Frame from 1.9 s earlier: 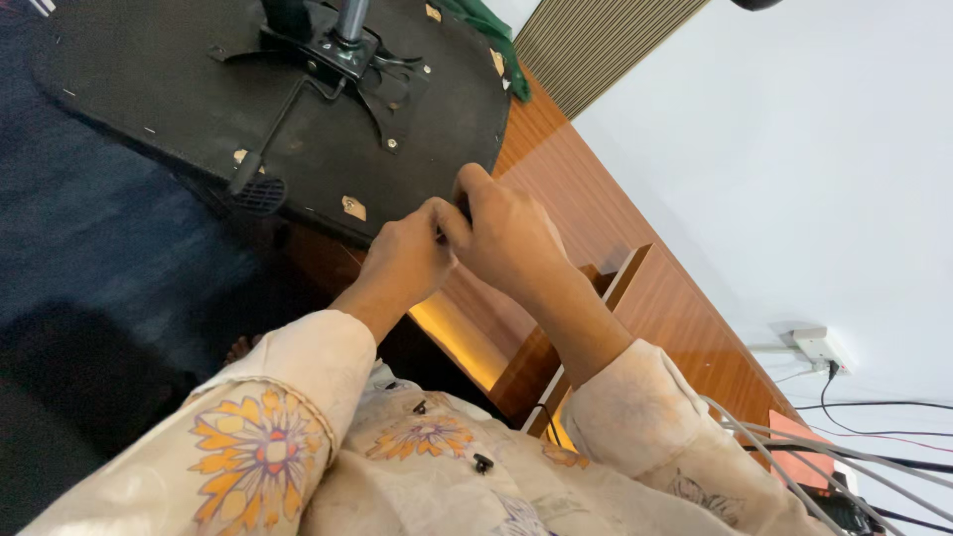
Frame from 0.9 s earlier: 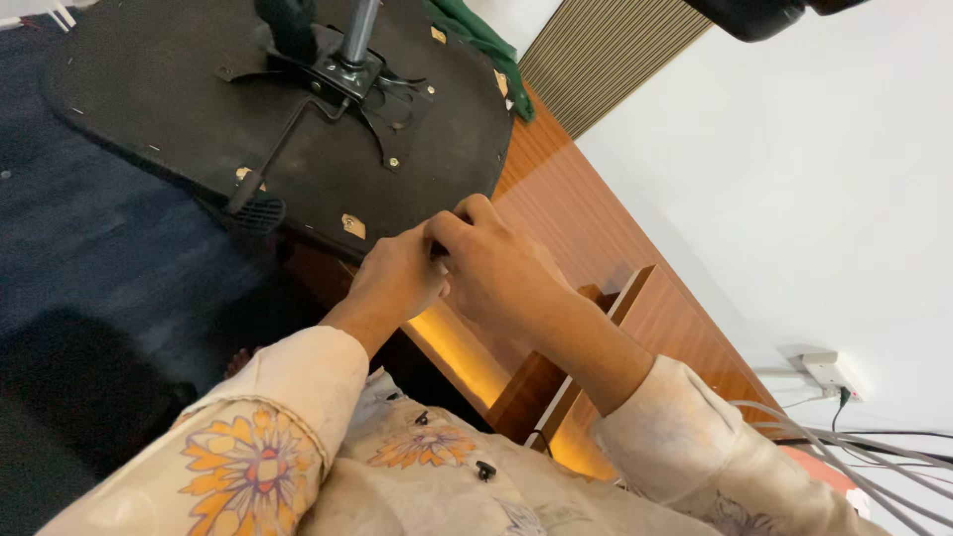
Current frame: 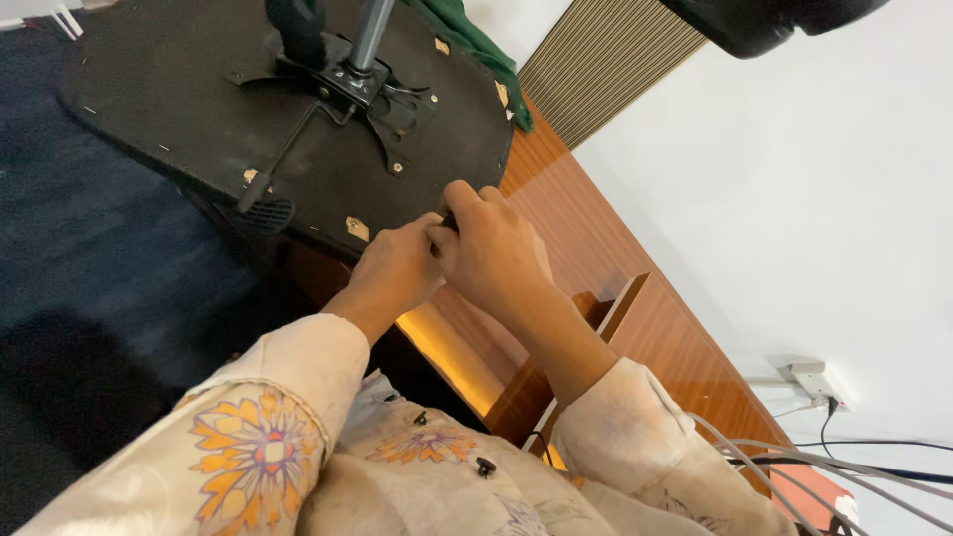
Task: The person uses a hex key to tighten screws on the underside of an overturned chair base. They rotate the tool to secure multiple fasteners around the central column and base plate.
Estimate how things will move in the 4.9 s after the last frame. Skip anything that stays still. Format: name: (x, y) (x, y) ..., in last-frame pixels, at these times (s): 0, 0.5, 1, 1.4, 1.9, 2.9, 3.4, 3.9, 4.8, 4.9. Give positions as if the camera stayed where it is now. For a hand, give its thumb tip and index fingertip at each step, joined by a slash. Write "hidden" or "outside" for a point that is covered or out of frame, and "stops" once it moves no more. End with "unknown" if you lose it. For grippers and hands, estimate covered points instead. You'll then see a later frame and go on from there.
black-handled screwdriver: (445, 228) (439, 228) (432, 215) (434, 211) (444, 212) (459, 233) (459, 216) (444, 220) (442, 237) (451, 228)
left hand: (441, 253)/(439, 243) (441, 252)/(439, 238) (501, 347)/(481, 273) (605, 485)/(599, 447) (313, 360)/(302, 342) (464, 310)/(456, 312) (466, 240)/(446, 224) (455, 243)/(438, 230) (456, 247)/(446, 239) (459, 251)/(446, 239)
right hand: (436, 232)/(452, 212) (445, 242)/(443, 215) (434, 175)/(453, 158) (437, 170)/(451, 160) (453, 170)/(463, 161) (476, 198)/(509, 211) (458, 231)/(461, 208) (449, 241)/(437, 220) (439, 221)/(454, 220) (448, 245)/(448, 219)

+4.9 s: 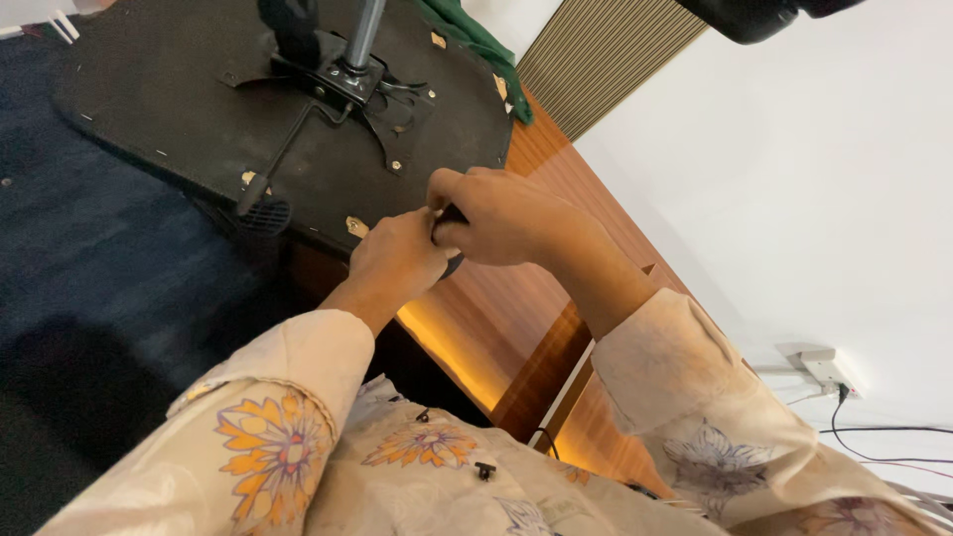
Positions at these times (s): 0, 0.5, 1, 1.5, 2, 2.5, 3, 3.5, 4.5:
left hand: (455, 244)/(442, 232) (459, 234)/(446, 215) (451, 245)/(441, 230) (450, 241)/(443, 222) (445, 240)/(439, 231) (461, 234)/(433, 208) (440, 235)/(430, 206) (458, 235)/(437, 208) (451, 229)/(438, 203)
right hand: (442, 237)/(441, 211) (445, 220)/(462, 205) (451, 242)/(456, 216) (453, 240)/(439, 215) (432, 219)/(459, 213) (432, 199)/(459, 206) (446, 221)/(436, 195) (429, 214)/(451, 199) (451, 217)/(463, 204)

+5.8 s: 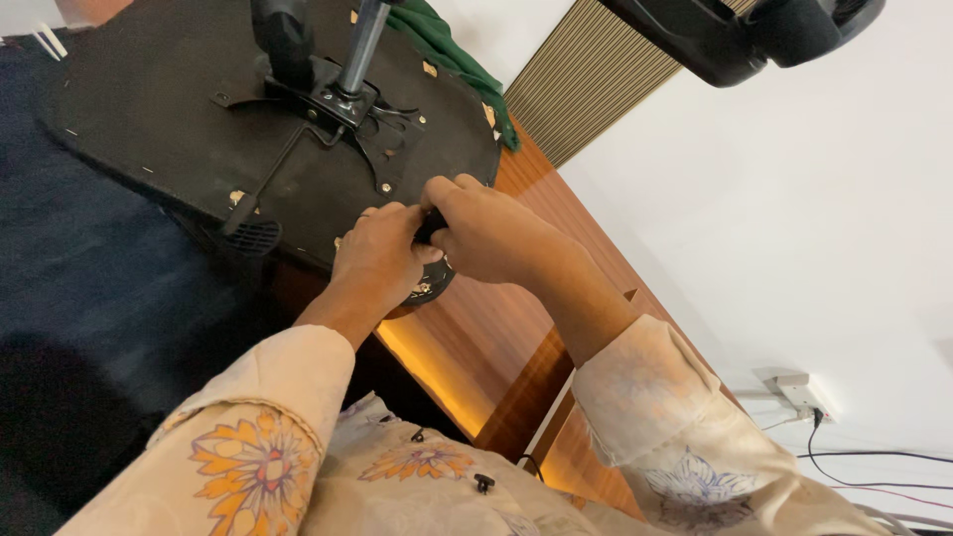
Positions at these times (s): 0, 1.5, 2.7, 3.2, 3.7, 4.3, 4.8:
left hand: (435, 254)/(425, 227) (423, 243)/(419, 204) (421, 241)/(410, 228) (421, 244)/(409, 233) (424, 241)/(411, 216) (428, 249)/(420, 225) (421, 246)/(419, 226)
right hand: (437, 240)/(437, 215) (423, 231)/(413, 212) (416, 230)/(408, 208) (418, 234)/(406, 201) (405, 219)/(421, 196) (412, 230)/(436, 211) (413, 228)/(428, 212)

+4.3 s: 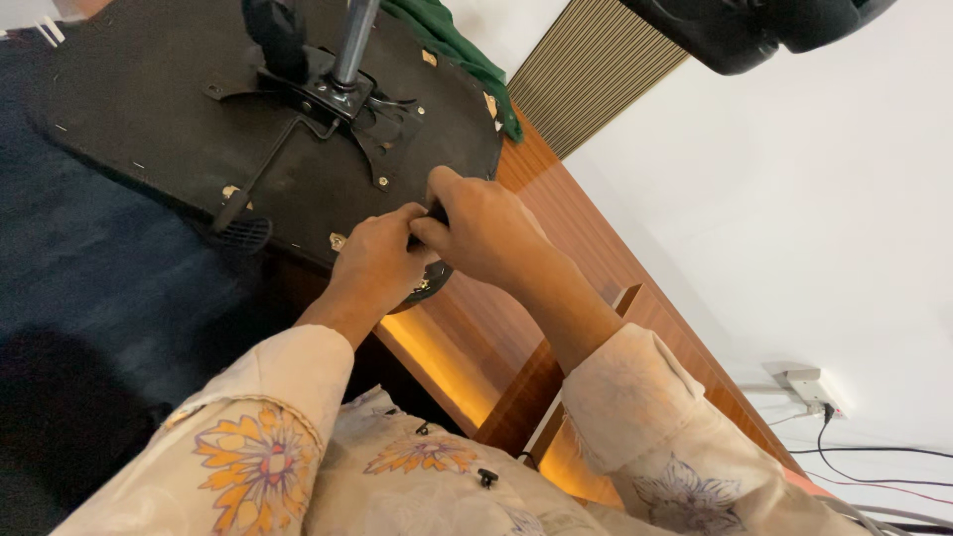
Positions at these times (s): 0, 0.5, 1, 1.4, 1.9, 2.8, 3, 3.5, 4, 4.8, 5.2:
left hand: (437, 247)/(428, 224) (429, 245)/(428, 224) (431, 250)/(426, 236) (436, 252)/(422, 242) (432, 251)/(423, 238) (425, 258)/(412, 251) (429, 252)/(417, 234) (429, 255)/(416, 239) (430, 250)/(421, 235) (428, 248)/(418, 227) (425, 257)/(420, 249)
right hand: (420, 228)/(445, 209) (422, 227)/(437, 210) (422, 228)/(441, 212) (425, 240)/(425, 209) (423, 245)/(416, 213) (419, 249)/(419, 212) (402, 225)/(418, 209) (430, 240)/(414, 216) (433, 239)/(426, 210) (420, 231)/(426, 216) (425, 246)/(426, 221)

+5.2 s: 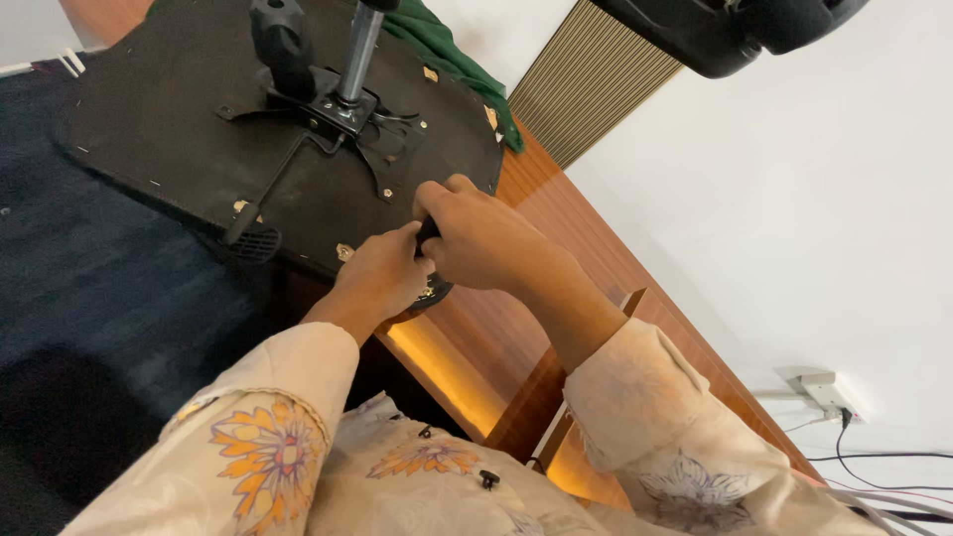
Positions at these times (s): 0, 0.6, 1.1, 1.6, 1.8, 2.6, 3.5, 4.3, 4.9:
black-handled screwdriver: (426, 234) (427, 225) (425, 215) (424, 218) (424, 217) (457, 226) (456, 222) (453, 221) (448, 213)
left hand: (426, 258)/(421, 250) (427, 248)/(419, 243) (431, 241)/(417, 226) (428, 244)/(417, 234) (425, 245)/(422, 223) (459, 247)/(447, 211) (465, 240)/(455, 216) (452, 232)/(452, 213) (451, 230)/(446, 208)
right hand: (425, 247)/(426, 222) (427, 238)/(417, 211) (420, 226)/(407, 195) (415, 221)/(414, 205) (415, 215)/(428, 197) (464, 240)/(458, 197) (469, 230)/(468, 205) (456, 220)/(473, 207) (452, 221)/(468, 202)

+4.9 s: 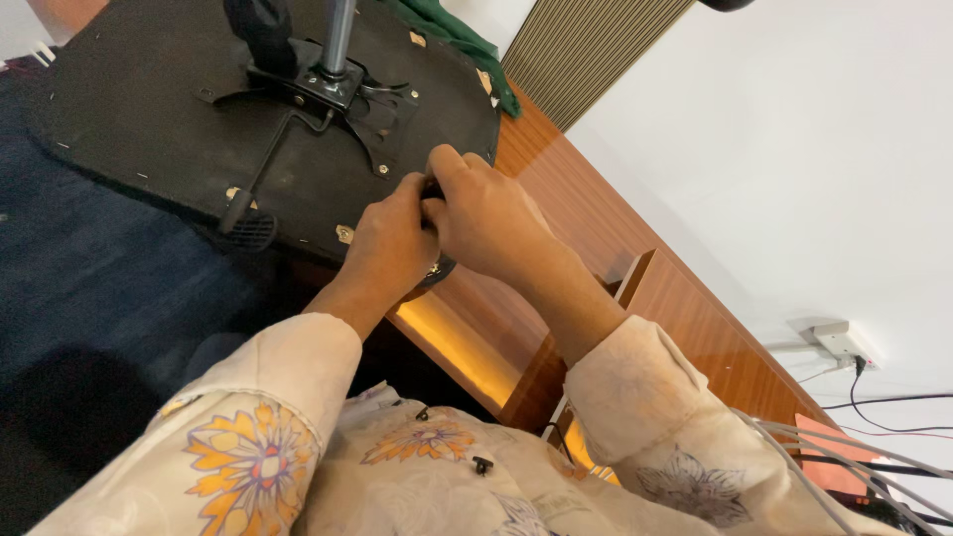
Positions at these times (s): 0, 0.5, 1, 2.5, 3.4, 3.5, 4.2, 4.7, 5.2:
right hand: (433, 208)/(449, 187) (442, 215)/(444, 185) (444, 225)/(444, 192) (425, 208)/(435, 190) (427, 209)/(413, 183) (424, 210)/(414, 185) (407, 195)/(411, 183) (422, 207)/(414, 179) (430, 210)/(418, 179)

